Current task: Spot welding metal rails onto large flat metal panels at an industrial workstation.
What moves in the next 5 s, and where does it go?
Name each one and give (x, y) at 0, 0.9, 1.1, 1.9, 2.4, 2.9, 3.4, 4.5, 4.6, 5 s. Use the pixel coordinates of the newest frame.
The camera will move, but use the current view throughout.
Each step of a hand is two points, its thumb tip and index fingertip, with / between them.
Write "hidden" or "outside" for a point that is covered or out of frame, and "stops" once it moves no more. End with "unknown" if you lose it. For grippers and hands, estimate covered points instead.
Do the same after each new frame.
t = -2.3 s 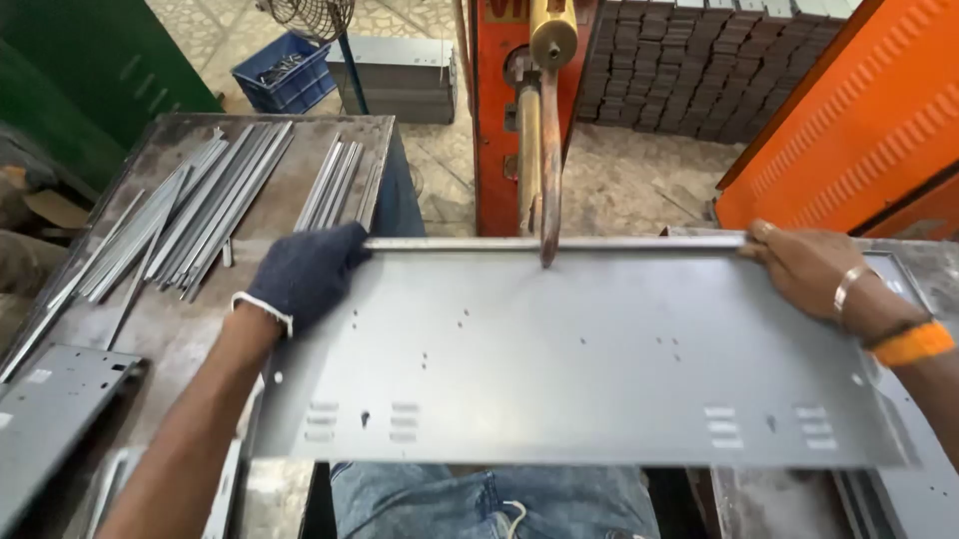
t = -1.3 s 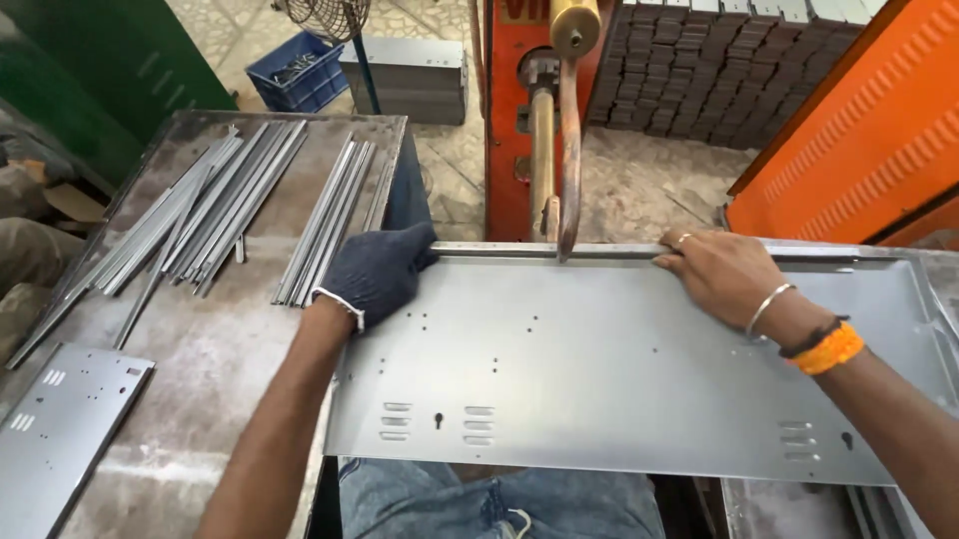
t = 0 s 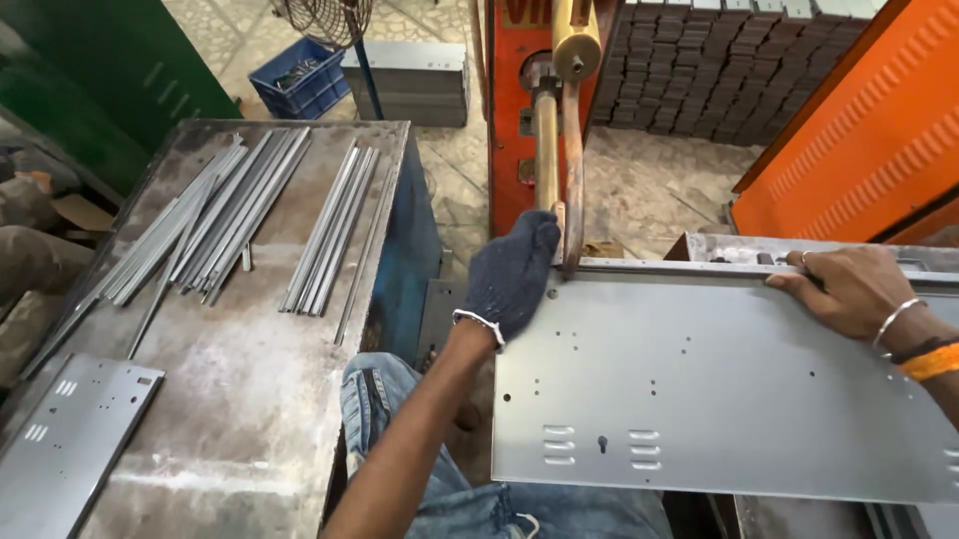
grey vented metal panel: (764, 382) (611, 363) (539, 358) (471, 373) (365, 355) (379, 391) (446, 453) (287, 487) (215, 533) outside
long metal guide bar: (734, 266) (602, 250) (542, 257) (467, 262) (382, 243) (383, 272) (417, 365) (530, 340) (478, 335) (418, 359)
thin metal rail: (734, 277) (602, 259) (541, 264) (467, 269) (382, 251) (383, 281) (417, 374) hidden hidden hidden
left hand: (551, 228)/(548, 222) (416, 256)/(396, 250) (367, 264)/(348, 253) (541, 272)/(531, 262) (461, 254)/(439, 254) (449, 279)/(427, 281) (520, 372)/(510, 364) (216, 402)/(218, 395) (126, 448)/(127, 443) (256, 388)/(258, 365)
right hand: (774, 279)/(798, 274) (686, 261)/(693, 246) (670, 260)/(679, 257) (602, 265)/(634, 272) (610, 258)/(605, 247) (621, 275)/(606, 266) (600, 392)/(589, 345) (626, 391)/(628, 380) (574, 378)/(583, 369) (493, 386)/(502, 381)

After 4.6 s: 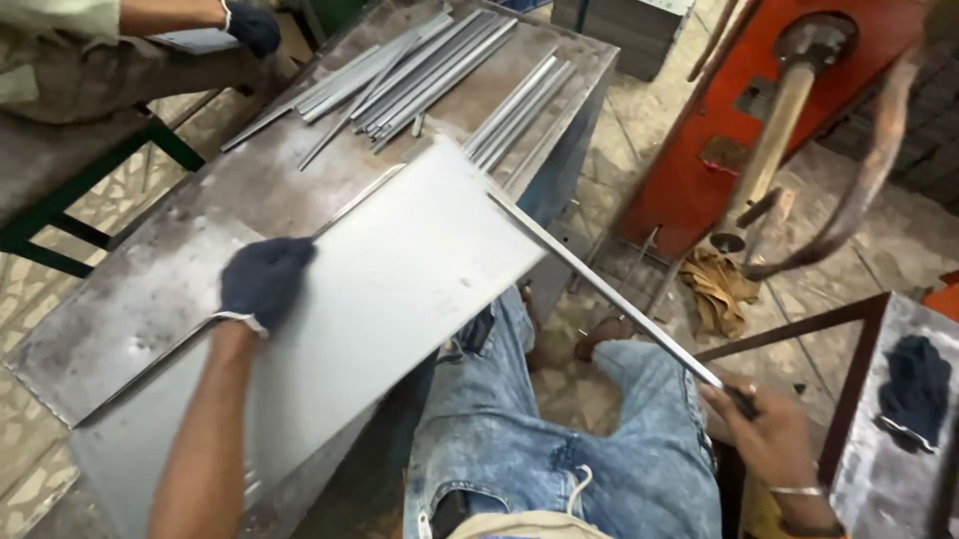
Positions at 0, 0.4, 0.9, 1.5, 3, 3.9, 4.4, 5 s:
grey vented metal panel: (315, 352) (299, 362) (382, 294) stops
grey vented metal panel: outside outside outside outside outside (904, 287) (887, 277) (811, 240)
long metal guide bar: (622, 304) (561, 297) (831, 453) outside outside outside outside (858, 195)
left hand: (309, 250)/(307, 247) (414, 252)/(420, 233) (854, 466)/(843, 460) (892, 506)/(881, 513) outside (760, 348)/(799, 331) (754, 358)/(786, 340) (749, 349)/(777, 329)
right hand: (708, 394)/(720, 390) (626, 359)/(634, 358) (828, 497)/(836, 499) outside outside outside outside (882, 201)/(887, 197)

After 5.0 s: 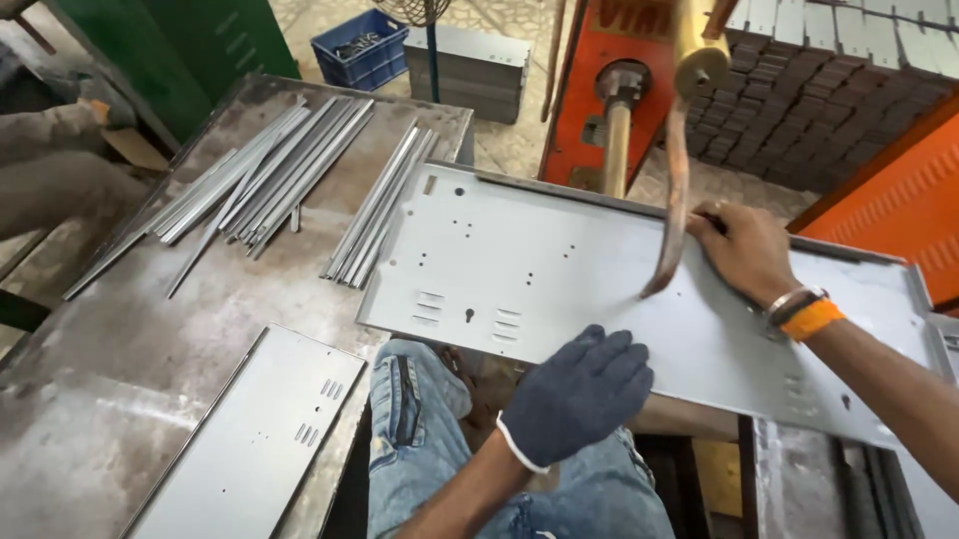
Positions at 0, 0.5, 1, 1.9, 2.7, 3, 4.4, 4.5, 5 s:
grey vented metal panel: (637, 299) (655, 289) (643, 319) (648, 296) (652, 296) (642, 298) (646, 308) (649, 307) (637, 392)
long metal guide bar: (674, 219) (685, 207) (686, 225) (647, 198) (667, 206) (665, 204) (676, 216) (674, 215) (665, 282)
thin metal rail: hidden (417, 225) (382, 329) (605, 215) (651, 210) (655, 212) (658, 227) (656, 226) (643, 284)
left hand: (628, 396)/(643, 372) (388, 291)/(381, 287) (373, 332)/(383, 324) (424, 234)/(409, 238) (448, 175)/(454, 167) (460, 180)/(453, 173) (468, 189)/(465, 186) (467, 190)/(461, 188) (448, 256)/(440, 253)
right hand: (691, 221)/(695, 215) (725, 232)/(743, 230) (705, 228)/(704, 218) (672, 195)/(666, 196) (687, 215)/(686, 204) (673, 214)/(688, 199) (818, 247)/(826, 247) (818, 243)/(825, 242) (854, 320)/(867, 330)

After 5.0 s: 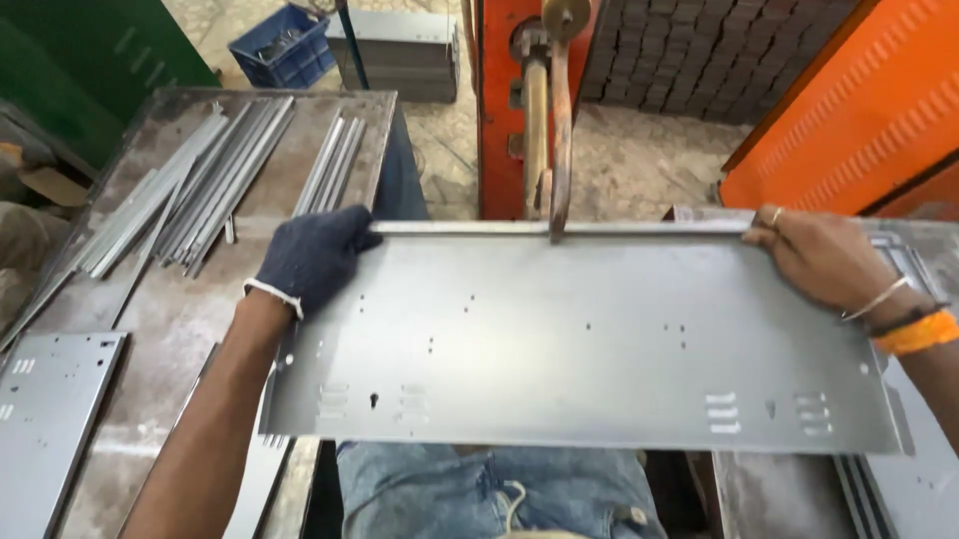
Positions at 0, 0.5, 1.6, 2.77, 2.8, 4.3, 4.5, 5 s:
grey vented metal panel: (577, 337) (566, 356) (655, 335) (565, 343) (550, 343) (336, 342) (343, 328) (355, 447)
long metal guide bar: (577, 228) (581, 246) (675, 236) (575, 227) (563, 227) (374, 243) (381, 244) (389, 308)
thin metal rail: (577, 235) (581, 253) (675, 245) (575, 236) (562, 236) (374, 251) (381, 253) (388, 317)
left hand: (366, 239)/(358, 237) (371, 260)/(366, 252) (477, 227)/(470, 222) (382, 243)/(372, 231) (361, 243)/(350, 230) (441, 250)/(411, 257) (440, 253)/(401, 265) (460, 316)/(425, 318)
right hand: (753, 233)/(768, 241) (760, 256)/(770, 255) (694, 247)/(719, 246) (661, 238)/(671, 224) (663, 236)/(671, 223) (602, 248)/(610, 249) (605, 247)/(603, 251) (608, 307)/(595, 290)

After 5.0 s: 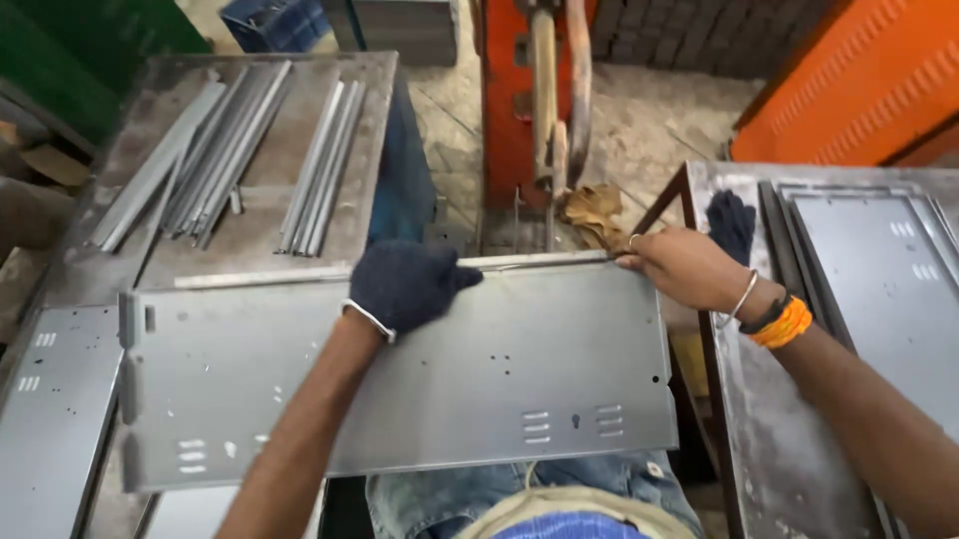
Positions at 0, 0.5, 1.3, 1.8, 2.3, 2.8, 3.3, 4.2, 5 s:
grey vented metal panel: (397, 371) (515, 432) (232, 489) (142, 538) (349, 312) (349, 312) (349, 312) (349, 312) hidden
grey vented metal panel: (884, 322) (884, 322) (884, 322) (884, 322) (884, 322) (884, 322) outside (615, 236) (569, 204)
long metal guide bar: (405, 269) (503, 340) (592, 298) (468, 315) (742, 368) (876, 398) outside (895, 276) (572, 154)
left hand: (477, 276)/(441, 280) (563, 358)/(531, 340) (239, 371)/(239, 365) (332, 343)/(335, 336) (691, 352)/(694, 354) (707, 352)/(707, 364) (774, 310)/(758, 298) (566, 315)/(572, 293) (536, 305)/(544, 279)
right hand: (624, 265)/(611, 249) (601, 346)/(604, 317) (680, 354)/(688, 349) (537, 344)/(541, 340) (717, 372)/(732, 363) (846, 373)/(853, 370) outside outside/(890, 267) (575, 161)/(590, 138)

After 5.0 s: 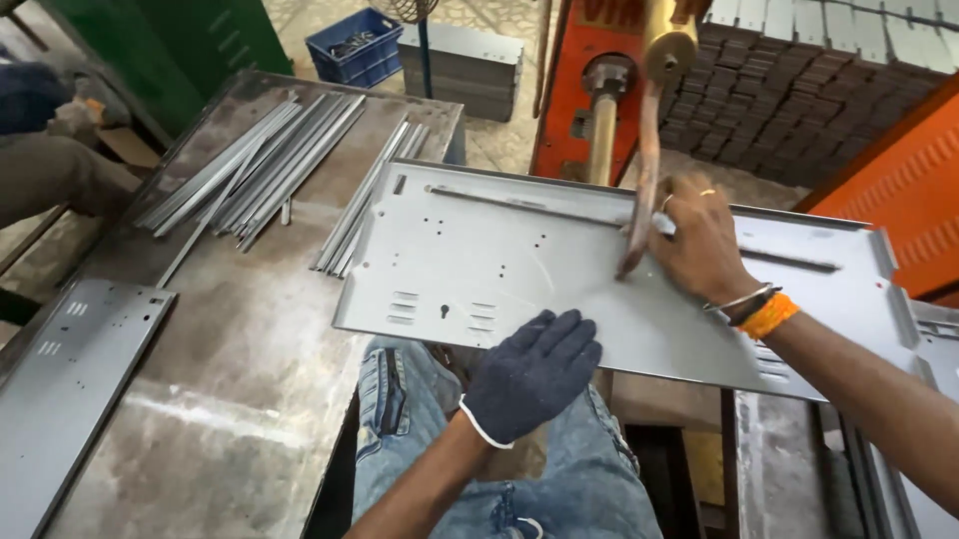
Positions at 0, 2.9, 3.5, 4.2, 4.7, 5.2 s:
grey vented metal panel: (622, 277) (600, 267) (626, 283) (637, 286) (615, 291) (611, 286)
long metal guide bar: (629, 228) (654, 177) (645, 189) (660, 196) (636, 188) (624, 187)
thin metal rail: hidden (376, 230) (374, 256) (647, 203) (630, 196) (619, 196)
left hand: (576, 372)/(588, 347) (345, 310)/(329, 304) (180, 316)/(186, 306) (493, 185)/(474, 176) (439, 175)/(436, 169) (421, 161)/(433, 137)
right hand: (632, 235)/(649, 216) (702, 191)/(697, 190) (657, 191)/(659, 191) (657, 202)/(651, 198) (658, 204)/(668, 197) (632, 199)/(643, 192)

